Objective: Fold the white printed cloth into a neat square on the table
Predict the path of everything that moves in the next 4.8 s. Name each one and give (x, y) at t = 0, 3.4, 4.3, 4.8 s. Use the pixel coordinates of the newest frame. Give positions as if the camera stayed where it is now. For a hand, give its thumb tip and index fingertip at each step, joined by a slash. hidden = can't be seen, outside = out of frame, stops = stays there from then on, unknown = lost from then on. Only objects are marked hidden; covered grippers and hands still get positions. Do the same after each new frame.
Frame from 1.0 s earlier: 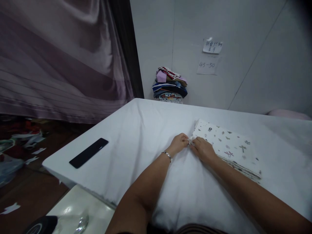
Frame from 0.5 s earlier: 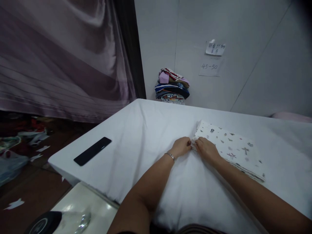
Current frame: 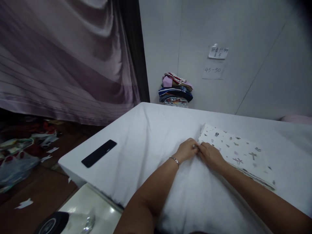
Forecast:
white printed cloth: (235, 153) (249, 162) (254, 164) (253, 164)
left hand: (196, 149)/(199, 147) (221, 156)/(208, 147) (225, 178)/(221, 179) (222, 175)/(219, 176)
right hand: (199, 151)/(198, 150) (286, 170)/(293, 165) (234, 183)/(227, 179) (231, 185)/(226, 181)

